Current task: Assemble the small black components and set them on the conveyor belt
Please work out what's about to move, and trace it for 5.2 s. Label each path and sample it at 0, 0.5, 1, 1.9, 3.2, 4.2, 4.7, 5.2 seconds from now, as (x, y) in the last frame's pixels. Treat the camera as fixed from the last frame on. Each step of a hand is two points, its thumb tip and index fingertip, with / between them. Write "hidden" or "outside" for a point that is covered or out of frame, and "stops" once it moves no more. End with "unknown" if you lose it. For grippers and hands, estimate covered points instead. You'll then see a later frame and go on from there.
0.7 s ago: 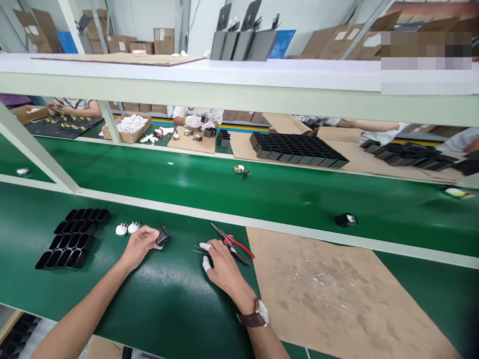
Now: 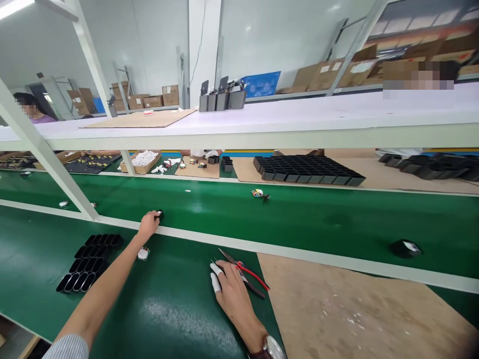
black housing with white insert: (159, 215) (219, 239) stops
black plastic housing: hidden hidden (156, 289) (159, 286) (169, 281) stops
white plug insert: (143, 253) (143, 253) (143, 253) (188, 279) (174, 280) stops
left hand: (161, 216)/(163, 215) (118, 244)/(116, 244) (167, 308)/(166, 281) (167, 296)/(168, 272) (175, 291)/(176, 259) stops
right hand: (218, 274)/(210, 267) (203, 284)/(195, 277) (188, 276)/(181, 266) (199, 280)/(186, 266) (182, 287)/(172, 267) stops

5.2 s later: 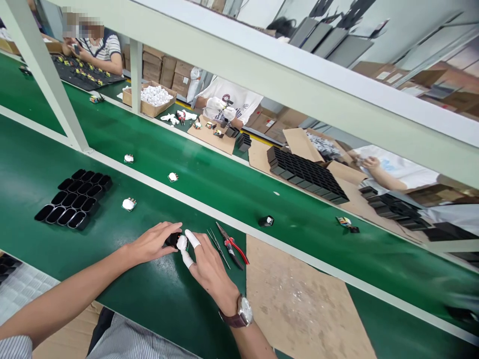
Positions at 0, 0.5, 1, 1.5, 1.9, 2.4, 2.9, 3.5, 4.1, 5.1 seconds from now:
black plastic housing: (173, 240) (167, 241) (167, 242) (161, 243) (155, 239) (149, 241) (162, 235) (220, 243) (256, 259) (243, 197)
white plug insert: (173, 177) (173, 177) (173, 177) (198, 190) (170, 178) (150, 200) (155, 197) stops
white plug insert: (129, 158) (129, 158) (129, 158) (129, 158) (152, 171) (132, 197) (142, 197) stops
left hand: (176, 248)/(183, 224) (176, 249)/(184, 225) (176, 251)/(184, 227) (171, 251)/(186, 232) (173, 253)/(186, 238) (175, 254)/(186, 237) (172, 249)/(177, 237) (181, 247)/(179, 246) (186, 236)/(182, 240) (111, 175)/(104, 176)
right hand: (186, 248)/(183, 228) (186, 249)/(183, 230) (183, 250)/(179, 231) (199, 198)/(205, 189) (167, 181)/(167, 170) (147, 202)/(144, 191) (182, 255)/(174, 243) (183, 255)/(189, 232) (189, 258)/(200, 236) (188, 247)/(189, 231)

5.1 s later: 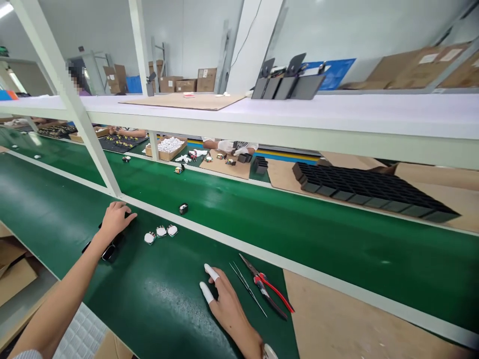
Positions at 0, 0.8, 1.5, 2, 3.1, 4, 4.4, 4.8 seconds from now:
black plastic housing: hidden (130, 218) (190, 266) (192, 271) (193, 275) stops
metal tweezers: (249, 288) (249, 288) (249, 288) (249, 288) (249, 288) (234, 280) (217, 282) (215, 283)
white plug insert: (172, 230) (199, 260) (210, 273) (206, 276) (197, 274) stops
left hand: (136, 213)/(131, 214) (131, 222)/(130, 223) (197, 285)/(197, 254) (195, 280)/(201, 254) (195, 286)/(202, 254) (197, 281)/(202, 256) stops
right hand: (207, 283)/(205, 264) (205, 263)/(199, 249) (214, 284)/(212, 267) (213, 286)/(207, 267) (202, 287)/(199, 264) (239, 287)/(232, 275) (226, 291)/(219, 292) (215, 281)/(208, 278)

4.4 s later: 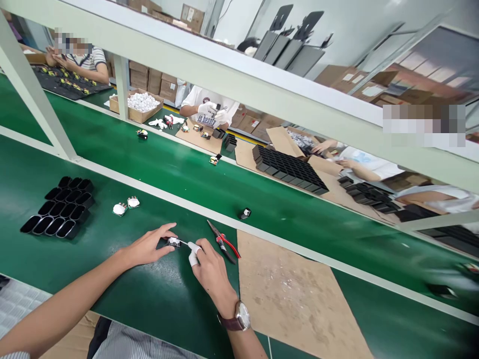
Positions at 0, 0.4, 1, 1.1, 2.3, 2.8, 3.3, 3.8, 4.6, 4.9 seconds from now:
black plastic housing: (170, 241) (169, 241) (167, 241) (167, 241) (175, 243) (188, 239) (197, 235) (175, 175) (184, 184) (184, 184)
metal tweezers: (188, 244) (187, 245) (186, 244) (185, 244) (195, 236) (202, 238) stops
left hand: (172, 248)/(177, 223) (173, 248)/(178, 224) (172, 247)/(178, 224) (171, 247)/(177, 224) (173, 249)/(176, 250) (177, 228)/(173, 234) (178, 224)/(172, 228) (159, 173)/(157, 173) (82, 186)/(79, 188) (93, 184)/(80, 188)
right hand: (199, 252)/(192, 253) (189, 245)/(182, 243) (193, 247)/(185, 246) (189, 245)/(181, 246) (200, 239)/(194, 231) (178, 251)/(187, 230) (181, 247)/(189, 226) (184, 246)/(182, 232) (181, 247)/(179, 236) (181, 247)/(179, 236)

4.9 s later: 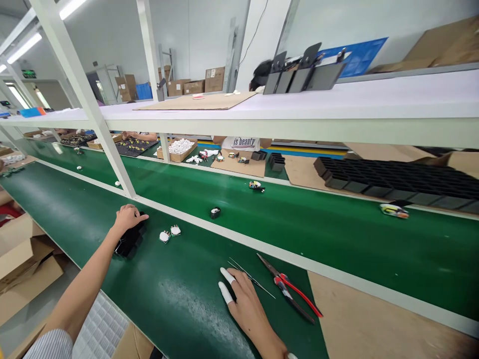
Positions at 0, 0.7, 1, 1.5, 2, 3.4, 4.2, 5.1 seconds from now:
white plug insert: (165, 236) (165, 236) (165, 236) (165, 236) (165, 236) (165, 236) hidden (188, 253)
cluster of black housings: (130, 239) (130, 239) (130, 239) (130, 239) (127, 237) (143, 237) (146, 238) (138, 230)
short row of black housings: (138, 214) (156, 230) (155, 229) (158, 232) (152, 231) hidden hidden hidden
left hand: (146, 215)/(138, 218) (162, 231)/(160, 226) (157, 229)/(158, 222) (164, 233)/(164, 228) (126, 246)/(116, 235) (113, 219)/(122, 219) (139, 246)/(126, 216) (155, 249)/(158, 252)
right hand: (224, 283)/(220, 268) (224, 284)/(220, 269) (224, 283)/(220, 269) (224, 284)/(220, 270) (224, 285)/(220, 270) (184, 269)/(178, 250) (165, 254)/(160, 230) (195, 260)/(190, 258)

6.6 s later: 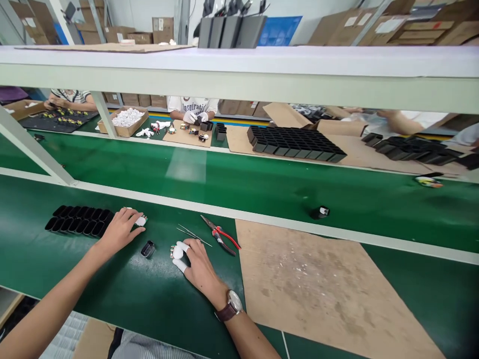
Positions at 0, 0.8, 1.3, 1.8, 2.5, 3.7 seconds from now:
black plastic housing: (148, 249) (162, 245) (156, 251) (161, 250) stops
metal tweezers: (194, 234) (194, 234) (194, 234) (194, 234) (194, 234) (181, 251)
white plug insert: (177, 252) (172, 246) (171, 249) (162, 251) (161, 251) (163, 247)
left hand: (143, 226)/(145, 215) (164, 256)/(168, 229) (154, 264)/(164, 245) (162, 257)/(167, 242) (163, 259)/(169, 245) (162, 253)/(162, 247)
right hand: (177, 258)/(176, 244) (177, 254)/(174, 238) (175, 257)/(177, 241) (169, 261)/(167, 239) (167, 261)/(164, 236) (185, 255)/(179, 251)

